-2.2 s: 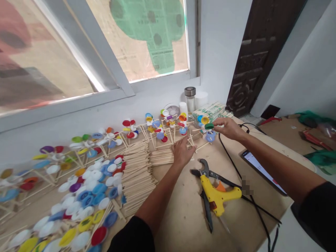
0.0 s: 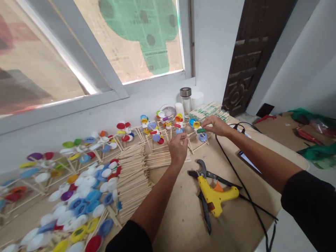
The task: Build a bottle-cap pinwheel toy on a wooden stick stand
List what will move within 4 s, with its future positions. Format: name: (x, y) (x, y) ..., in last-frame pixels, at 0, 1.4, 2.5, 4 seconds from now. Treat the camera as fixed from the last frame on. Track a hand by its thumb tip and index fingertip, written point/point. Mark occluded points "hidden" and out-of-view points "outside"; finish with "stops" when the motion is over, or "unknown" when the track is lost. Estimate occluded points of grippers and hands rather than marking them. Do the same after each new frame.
left hand: (186, 139)/(187, 136) (186, 139)/(188, 139) (185, 139)/(186, 139) (183, 161)/(180, 149)
right hand: (203, 129)/(200, 130) (203, 131)/(200, 131) (204, 132)/(200, 131) (228, 189)/(220, 186)

